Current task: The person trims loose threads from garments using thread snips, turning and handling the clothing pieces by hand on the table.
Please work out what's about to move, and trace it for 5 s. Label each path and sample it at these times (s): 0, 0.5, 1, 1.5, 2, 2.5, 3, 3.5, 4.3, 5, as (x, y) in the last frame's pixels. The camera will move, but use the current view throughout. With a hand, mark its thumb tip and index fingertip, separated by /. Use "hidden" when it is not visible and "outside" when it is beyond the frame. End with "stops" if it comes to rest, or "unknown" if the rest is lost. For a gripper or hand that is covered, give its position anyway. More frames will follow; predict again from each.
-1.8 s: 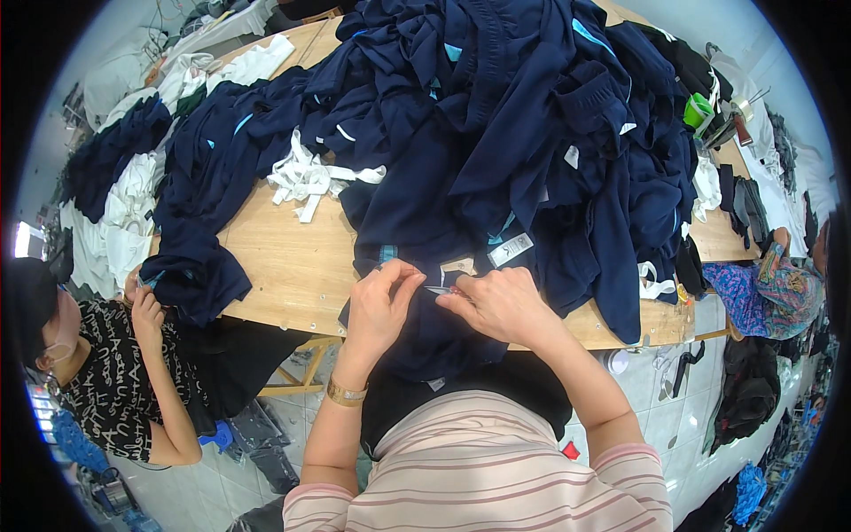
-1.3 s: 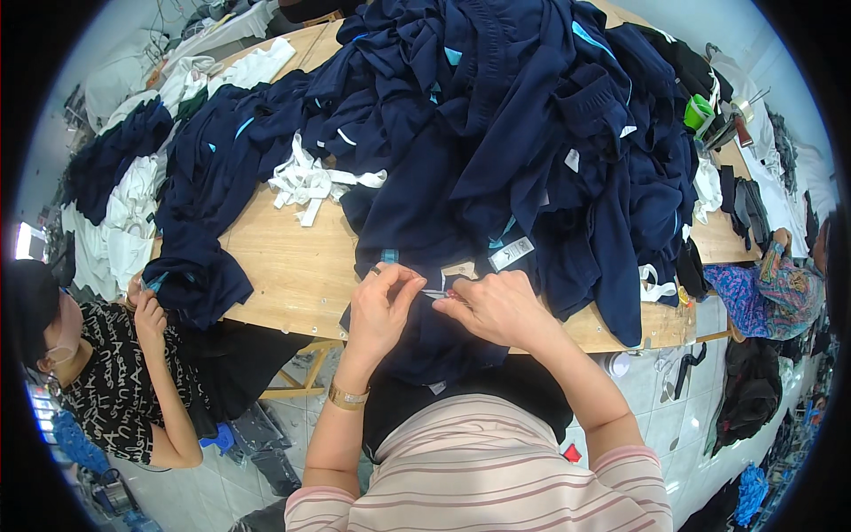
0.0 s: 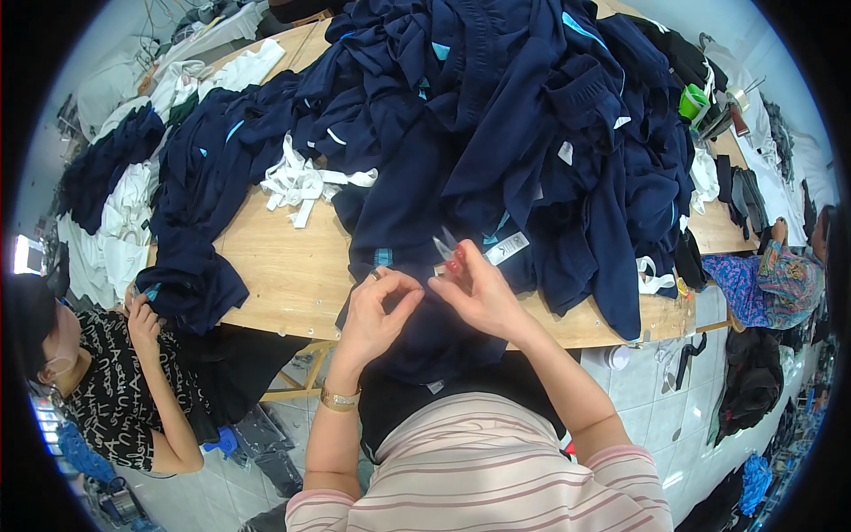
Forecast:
red-handled thread snips: (453, 259) (452, 302) (447, 304) (453, 294) (446, 277) (471, 255) (470, 256) (450, 289) (490, 232) (455, 285)
left hand: (416, 296)/(413, 291) (414, 287)/(413, 284) (413, 288)/(411, 286) (407, 285)/(405, 283) (427, 307)/(409, 288) (427, 316)/(417, 303) (419, 299)/(413, 287) (425, 306)/(423, 294) stops
right hand: (434, 282)/(455, 271) (443, 311)/(471, 313) (436, 314)/(468, 315) (442, 302)/(465, 304) (446, 315)/(450, 283) (439, 294)/(449, 265) (454, 271)/(477, 271) (446, 305)/(473, 293) (467, 253)/(478, 254) (454, 291)/(457, 282)

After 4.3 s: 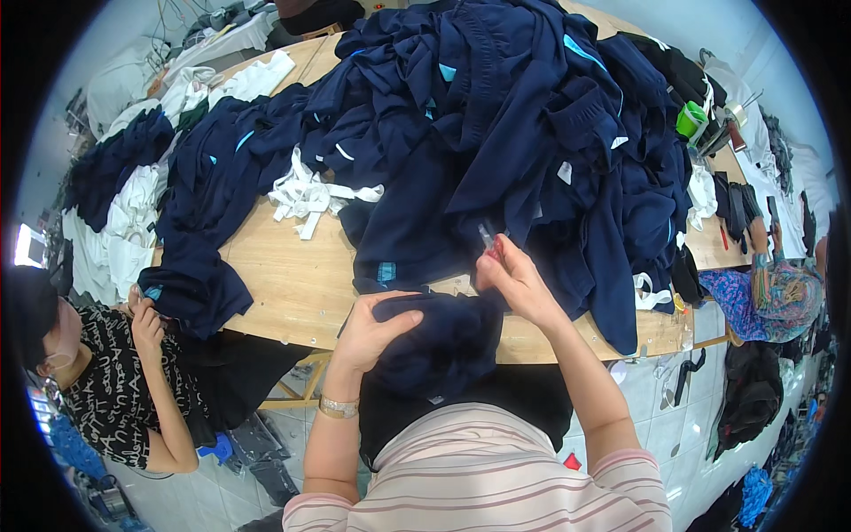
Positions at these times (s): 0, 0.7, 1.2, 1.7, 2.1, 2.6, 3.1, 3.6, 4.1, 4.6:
red-handled thread snips: (491, 246) (456, 297) (490, 272) (484, 273) (451, 239) (460, 299) (449, 310) (479, 264) (469, 265) (467, 294)
navy blue garment: (432, 346) (424, 359) (461, 360) (451, 366) (418, 354) (425, 354) stops
left hand: (421, 319)/(423, 303) (427, 320)/(425, 305) (459, 308)/(447, 305) (459, 309)/(455, 286) (436, 303)/(431, 287) (432, 312)/(428, 301) (432, 314)/(423, 299) (438, 319)/(431, 307) stops
right hand: (469, 266)/(479, 267) (455, 304)/(458, 295) (469, 291)/(473, 267) (462, 289)/(475, 276) (434, 280)/(439, 261) (455, 315)/(472, 308) (441, 328)/(468, 317) (459, 291)/(477, 282) (443, 291)/(459, 276) (460, 309)/(485, 300)

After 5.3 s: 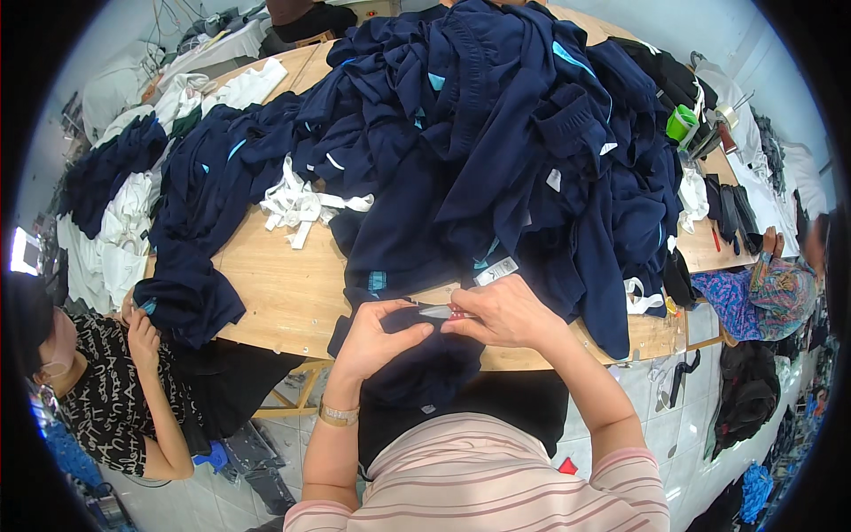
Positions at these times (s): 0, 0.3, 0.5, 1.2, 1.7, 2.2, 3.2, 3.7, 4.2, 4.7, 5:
red-handled thread snips: (449, 313) (475, 273) (466, 281) (446, 280) (465, 270) (447, 307) (440, 299) (618, 302) hidden hidden hidden
left hand: (428, 329)/(427, 320) (425, 330)/(425, 316) (420, 329)/(422, 314) (432, 324)/(425, 316) (424, 309)/(420, 308) (417, 305)/(413, 305) (398, 297)/(396, 298) (307, 310)/(286, 288) (352, 340)/(328, 317) stops
right hand: (446, 329)/(467, 311) (452, 307)/(469, 291) (446, 315)/(462, 295) (428, 314)/(439, 295) (465, 277)/(471, 292) (443, 322)/(466, 312) (445, 302)/(456, 297) (685, 247)/(652, 299) unknown

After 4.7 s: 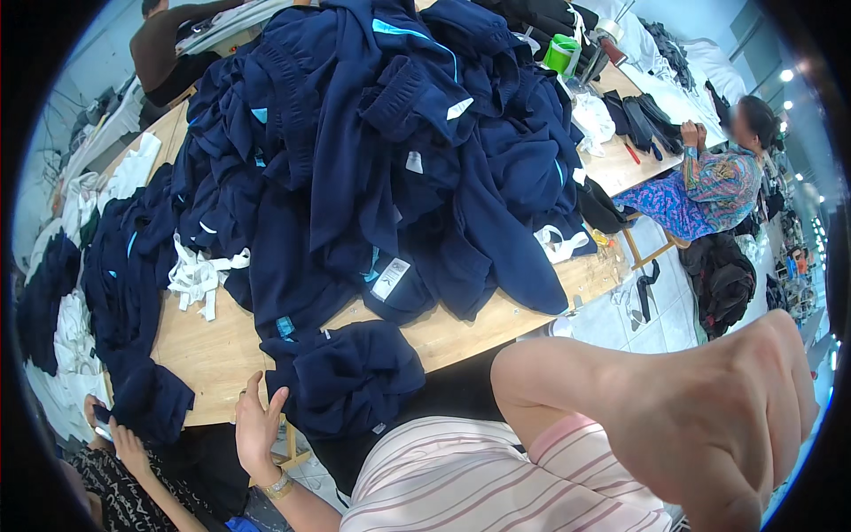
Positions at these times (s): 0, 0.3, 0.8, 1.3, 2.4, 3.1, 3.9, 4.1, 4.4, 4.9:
red-handled thread snips: hidden hidden (474, 260) (364, 288) (374, 278) (367, 273) (373, 301) (374, 306) (396, 298) (429, 287)
navy blue garment: (347, 380) (347, 380) (359, 382) (325, 377) (323, 364) (310, 348) (326, 354) (313, 357) (324, 352) (326, 339)
left hand: (286, 388)/(259, 374) (283, 386)/(259, 372) (355, 360)/(344, 354) (286, 342)/(281, 327) (289, 333)/(284, 311) (364, 348)/(338, 339) (280, 354)/(282, 346) (282, 396)/(286, 401) (283, 398)/(274, 400) (251, 386)/(239, 390)
right hand: (777, 408)/(726, 414) (774, 391)/(717, 404) (448, 247)/(444, 280) (344, 297)/(338, 309) (339, 306)/(352, 304) (335, 293)/(348, 293) (350, 327)/(359, 319) (348, 312)/(356, 314) (394, 294)/(376, 273) (422, 295)/(414, 277)

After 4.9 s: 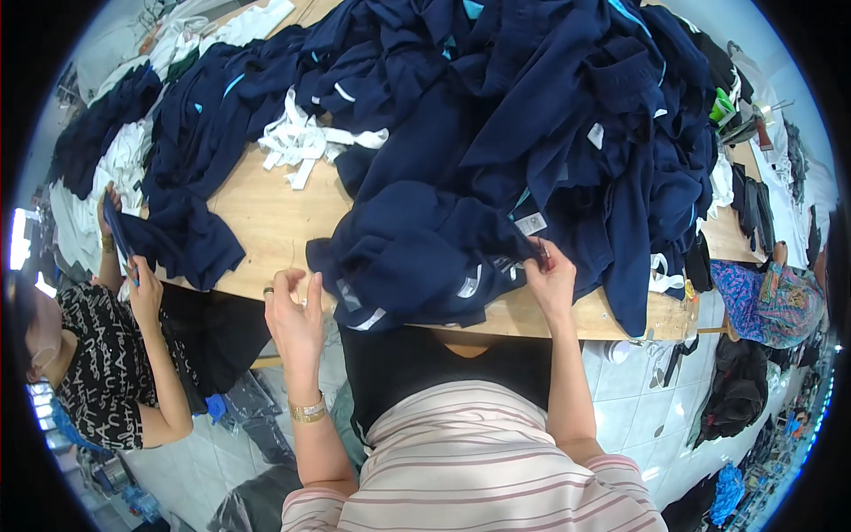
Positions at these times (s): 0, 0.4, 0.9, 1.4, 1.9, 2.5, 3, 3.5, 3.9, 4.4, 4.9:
red-handled thread snips: (541, 254) (533, 249) (461, 270) (505, 327) (479, 277) (594, 180) (620, 237) (554, 317) (449, 219) (436, 246) (571, 151)
navy blue garment: (418, 259) (411, 257) (409, 267) (428, 271) (405, 282) (455, 254) (433, 255) (427, 300) (421, 305) (415, 288) (451, 258)
left hand: (319, 278)/(301, 276) (357, 264)/(340, 264) (346, 296)/(333, 293) (424, 280)/(404, 281) (444, 322)/(436, 319) (437, 278)/(412, 257) (358, 296)/(366, 266) (399, 266)/(376, 246) (388, 274)/(381, 265) (312, 197)/(334, 192) (456, 236)/(429, 218)
right hand: (531, 259)/(531, 238) (497, 246)/(497, 235) (443, 286)/(455, 280) (475, 349)/(476, 342) (467, 287)/(458, 273) (544, 167)/(550, 171) (582, 238)/(585, 242) (540, 345)/(528, 353) (422, 231)/(434, 241) (412, 242)/(424, 235) (536, 137)/(535, 143)

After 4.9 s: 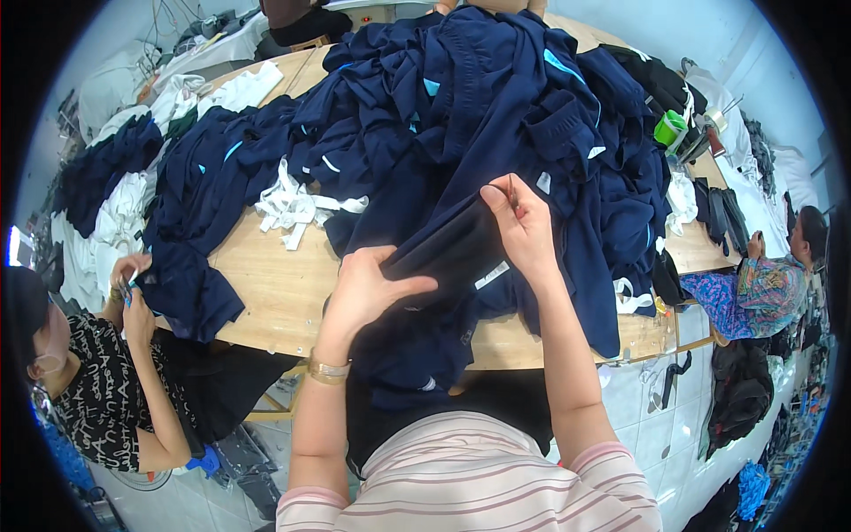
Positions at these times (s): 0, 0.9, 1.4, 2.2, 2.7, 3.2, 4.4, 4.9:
red-handled thread snips: (513, 198) (522, 232) (460, 278) (476, 317) (509, 296) (358, 452) (462, 296) (509, 271)
navy blue garment: (423, 299) (407, 301) (385, 337) (390, 328) (392, 334) (367, 337) (394, 303) (398, 298)
left hand: (427, 281)/(404, 269) (345, 261)/(331, 253) (326, 340)/(311, 342) (382, 340)/(379, 327) (303, 312)/(299, 304) (371, 364)/(371, 351) (361, 304)/(330, 280) (331, 299)/(348, 274)
right hand: (482, 191)/(484, 196) (480, 250)/(486, 256) (441, 282)/(438, 285) (451, 319)/(462, 321) (481, 296)/(488, 301) (368, 429)/(352, 425) (449, 293)/(455, 285) (477, 273)/(476, 240)

